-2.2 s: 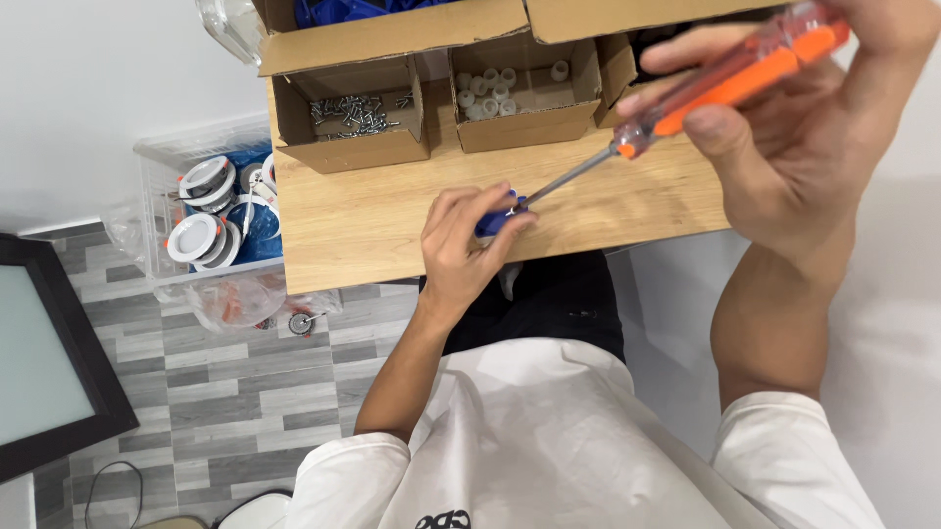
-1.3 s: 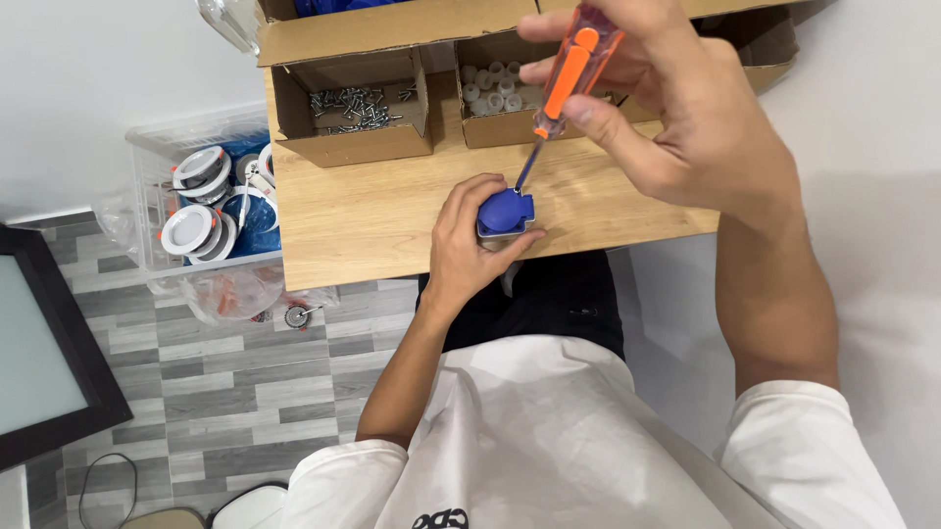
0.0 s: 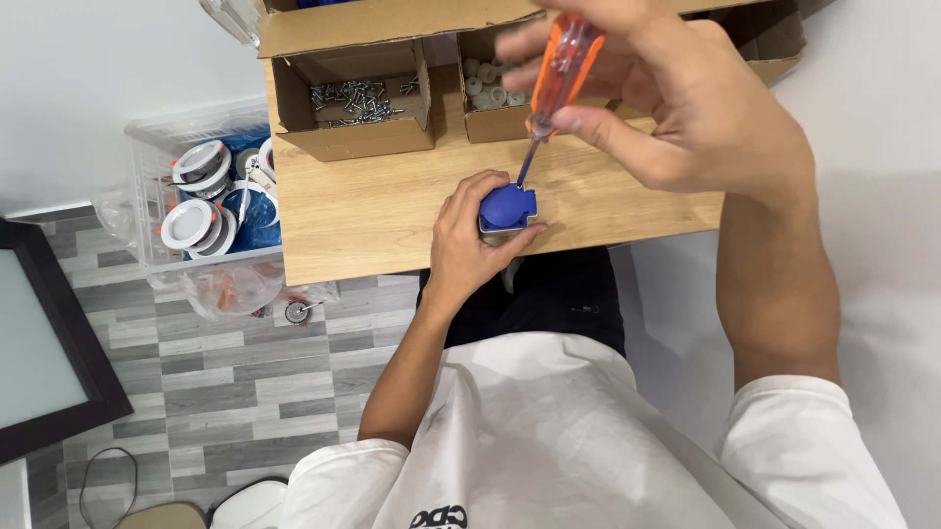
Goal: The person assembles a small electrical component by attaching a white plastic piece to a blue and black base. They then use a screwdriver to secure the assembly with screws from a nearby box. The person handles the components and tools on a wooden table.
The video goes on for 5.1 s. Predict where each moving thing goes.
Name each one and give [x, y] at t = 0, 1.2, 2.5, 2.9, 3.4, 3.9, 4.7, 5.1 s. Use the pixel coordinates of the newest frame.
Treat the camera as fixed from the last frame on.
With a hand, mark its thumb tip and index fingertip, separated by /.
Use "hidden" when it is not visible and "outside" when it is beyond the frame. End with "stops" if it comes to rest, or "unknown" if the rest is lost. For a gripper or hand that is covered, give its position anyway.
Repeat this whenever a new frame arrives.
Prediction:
orange-handled screwdriver: [551, 97] [557, 105] [552, 107] [540, 113] [539, 110] [547, 109] [540, 107] [545, 116]
right hand: [553, 114]/[540, 5] [557, 122]/[537, 9] [543, 125]/[531, 15] [496, 140]/[524, 33] [523, 132]/[526, 22] [546, 128]/[527, 19] [535, 125]/[525, 23] [499, 138]/[526, 45]

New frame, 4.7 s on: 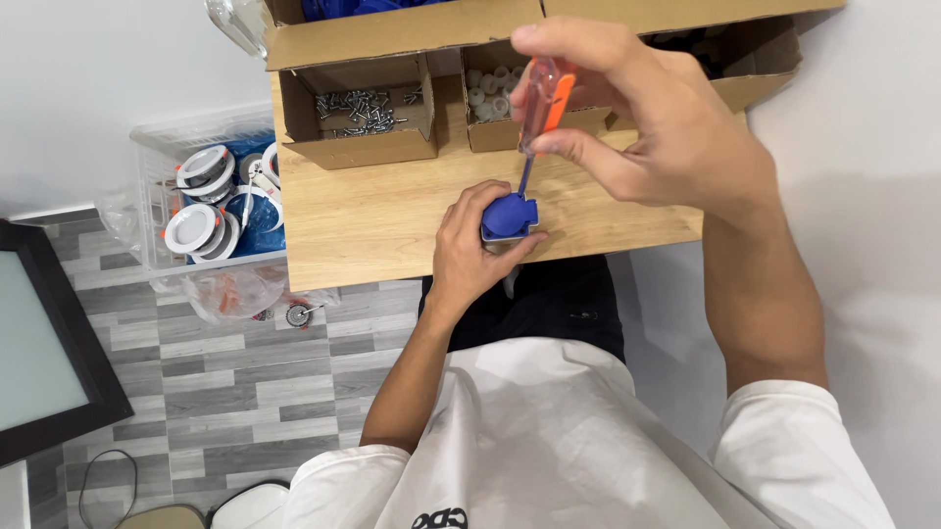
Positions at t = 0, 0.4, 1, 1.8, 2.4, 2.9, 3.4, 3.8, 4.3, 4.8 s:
orange-handled screwdriver: [538, 121] [543, 127] [553, 129] [559, 116] [501, 58] [442, 54] [461, 44] [588, 63] [660, 169] [649, 177]
blue-lidded electrical socket: [507, 219] [508, 217] [509, 193] [504, 199] [508, 195] [506, 190] [506, 190] [500, 178] stops
small silver screw: hidden hidden hidden hidden hidden hidden [358, 57] [414, 74] [480, 194] [473, 193]
left hand: [545, 234]/[506, 192] [545, 235]/[509, 191] [546, 225]/[512, 176] [543, 218]/[508, 174] [545, 218]/[509, 174] [544, 210]/[508, 169] [545, 215]/[509, 171] [494, 207]/[463, 166] [481, 198]/[462, 166] [474, 197]/[471, 185]
right hand: [533, 136]/[524, 41] [498, 148]/[524, 59] [564, 146]/[522, 100] [519, 129]/[559, 82] [527, 82]/[571, 15] [458, 75]/[467, 30] [490, 59]/[513, 12] [654, 62]/[710, 28] [747, 157]/[789, 130] [735, 162]/[776, 134]

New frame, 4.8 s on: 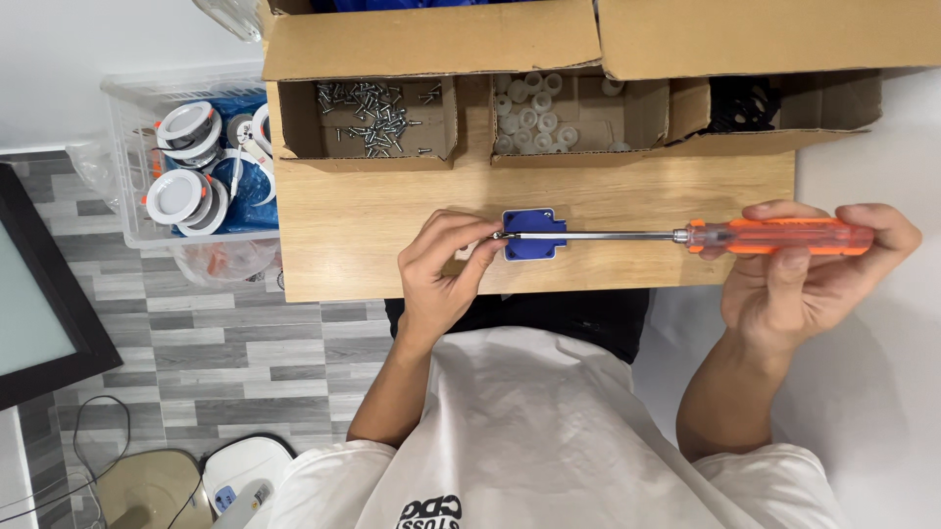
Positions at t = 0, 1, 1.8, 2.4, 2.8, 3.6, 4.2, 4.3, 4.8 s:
orange-handled screwdriver: [694, 237] [747, 260] [659, 249] [665, 242] [661, 232] [661, 229] [660, 234] [659, 236] [662, 246]
small silver screw: [498, 235] [557, 246] [545, 241] stops
left hand: [498, 238]/[497, 226] [555, 263]/[537, 219] [542, 258]/[539, 217] [534, 263]/[537, 217] [536, 266]/[536, 223] [534, 275]/[537, 209] [537, 275]/[540, 217] stops
right hand: [798, 245]/[849, 218] [850, 303]/[813, 244] [665, 285]/[732, 216] [645, 275]/[724, 194] [670, 266]/[730, 170] [647, 260]/[717, 177] [650, 265]/[722, 190] [636, 267]/[712, 189] [654, 279]/[713, 206]

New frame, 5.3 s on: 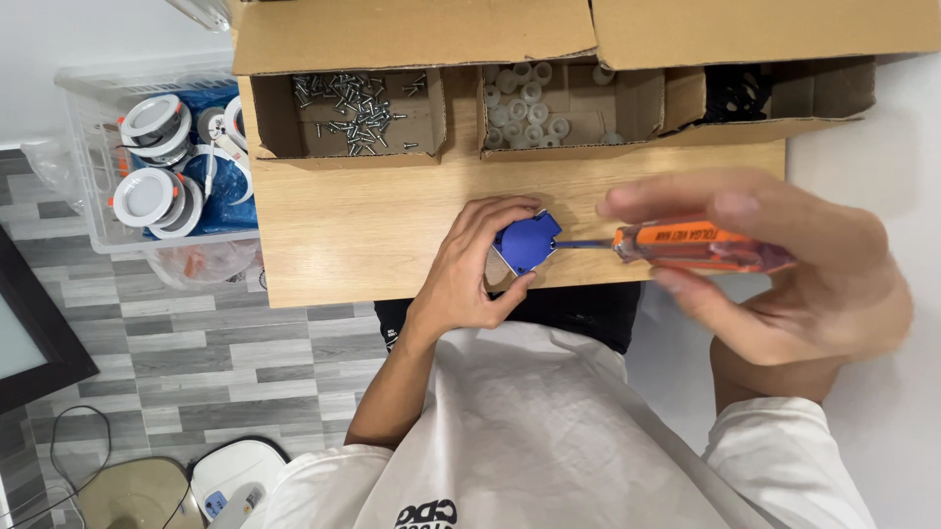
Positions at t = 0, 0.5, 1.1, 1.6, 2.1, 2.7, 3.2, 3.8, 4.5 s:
orange-handled screwdriver: [670, 244] [659, 247] [654, 253] [653, 248] [647, 259] [642, 257] [641, 258] [642, 249] [638, 262]
right hand: [666, 277]/[710, 213] [610, 289]/[694, 204] [603, 276]/[677, 213] [613, 291]/[686, 206] [643, 284]/[681, 225] [641, 282]/[671, 220] [653, 284]/[671, 230] [646, 264]/[673, 208] [657, 253]/[658, 233]

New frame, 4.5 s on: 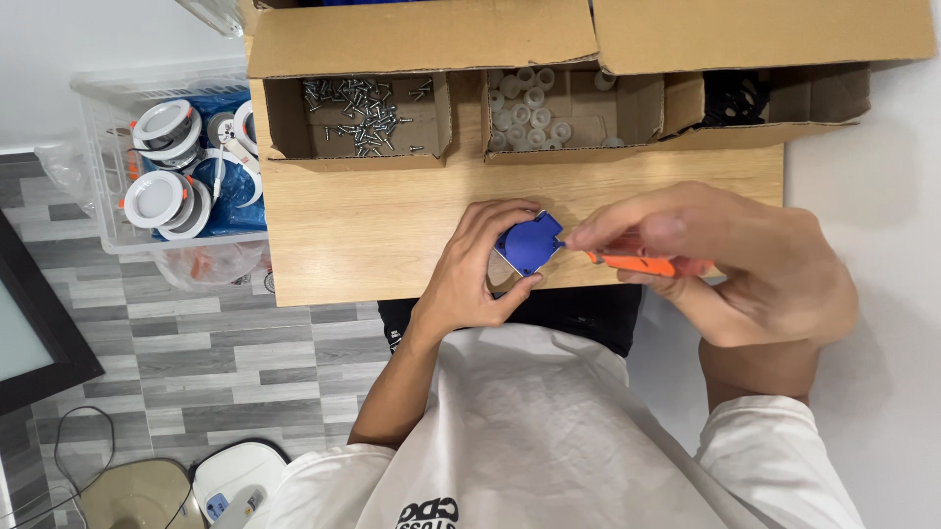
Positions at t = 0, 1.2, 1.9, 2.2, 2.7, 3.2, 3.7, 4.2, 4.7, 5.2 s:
orange-handled screwdriver: [635, 257] [636, 237] [659, 199] [508, 117] [488, 108] [611, 135] [654, 217] [651, 248] [670, 274] [741, 297]
small silver screw: hidden hidden hidden hidden hidden [416, 120] [468, 213] [481, 247] [500, 279] [543, 291]
left hand: [540, 274]/[535, 218] [554, 281]/[528, 216] [557, 279]/[526, 214] [555, 276]/[526, 212] [554, 274]/[528, 210] [542, 275]/[510, 210] [462, 235]/[442, 203] [490, 255]/[478, 249] [503, 281]/[498, 287] [526, 274]/[551, 240]
right hand: [655, 250]/[653, 227] [600, 285]/[687, 192] [688, 201]/[787, 171] [527, 131]/[563, 107] [507, 116]/[525, 90] [680, 146]/[731, 133] [734, 223]/[779, 209] [723, 257]/[765, 241] [739, 285]/[795, 263] [822, 323]/[895, 283]

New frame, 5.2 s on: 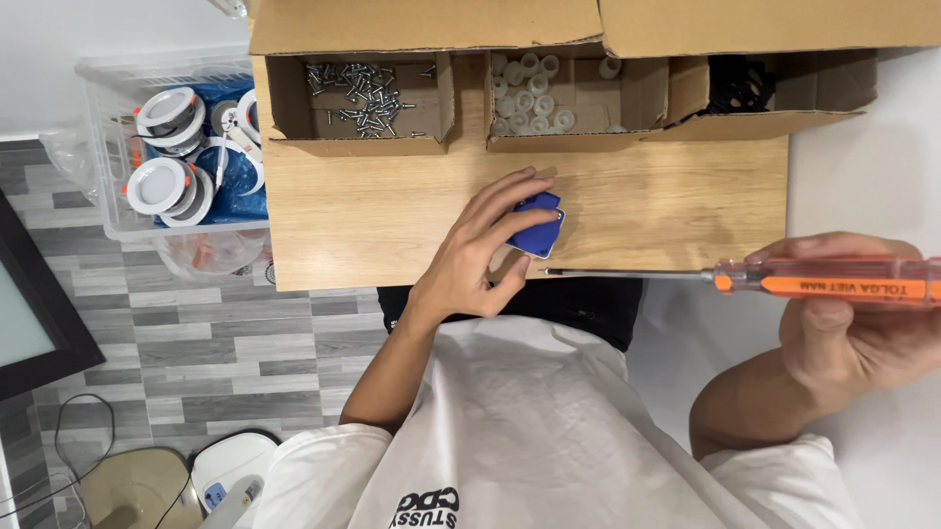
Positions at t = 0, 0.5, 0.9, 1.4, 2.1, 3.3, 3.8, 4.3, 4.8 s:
orange-handled screwdriver: [744, 278] [746, 254] [720, 258] [670, 270] [676, 283] [670, 257] stops
small silver screw: [544, 272] [551, 252] [548, 250] stops
right hand: [826, 304]/[901, 260] [802, 268]/[793, 236] [755, 287]/[878, 220] [700, 297]/[759, 266] [735, 303]/[765, 305] [714, 287]/[764, 234] [671, 301]/[745, 235] [630, 300]/[747, 254] [639, 302]/[743, 243]

